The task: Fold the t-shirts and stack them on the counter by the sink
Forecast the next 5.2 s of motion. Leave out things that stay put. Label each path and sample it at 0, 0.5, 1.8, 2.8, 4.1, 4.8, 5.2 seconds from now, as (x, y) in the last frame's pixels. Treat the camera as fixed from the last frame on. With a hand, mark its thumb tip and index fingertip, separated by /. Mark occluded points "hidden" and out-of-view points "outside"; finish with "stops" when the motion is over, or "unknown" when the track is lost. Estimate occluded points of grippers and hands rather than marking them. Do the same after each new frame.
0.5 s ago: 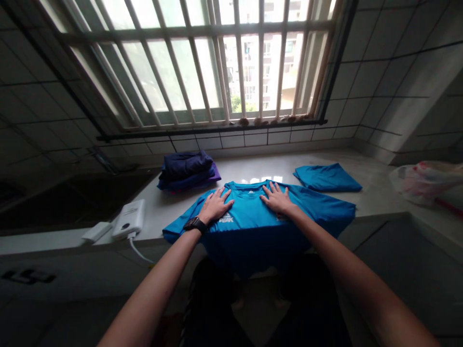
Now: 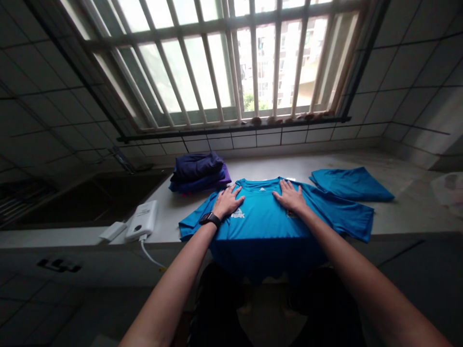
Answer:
blue t-shirt with chest logos: (265, 222) (264, 224) (264, 224) (264, 224) (264, 224) (264, 224) (250, 232)
right hand: (273, 191)/(279, 180) (275, 190)/(281, 179) (275, 191)/(280, 181) (275, 191)/(282, 181) (276, 191)/(281, 183) (352, 203)/(360, 208) (281, 167)/(285, 177)

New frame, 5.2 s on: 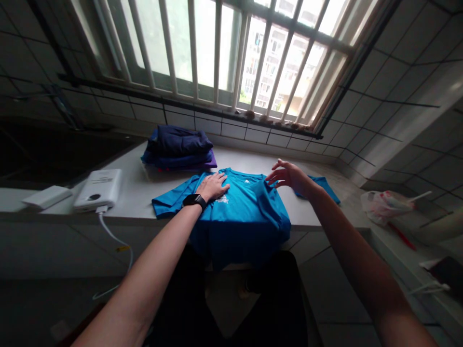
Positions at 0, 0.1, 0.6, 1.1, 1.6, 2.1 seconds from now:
left hand: (228, 185)/(227, 177) (228, 185)/(227, 177) (228, 186)/(227, 178) (228, 183)/(229, 179) (161, 186)/(159, 189) (225, 197)/(229, 186)
right hand: (274, 162)/(274, 172) (268, 169)/(268, 177) (255, 194)/(251, 188) (263, 182)/(258, 180) (261, 185)/(258, 183) (261, 186)/(258, 185)

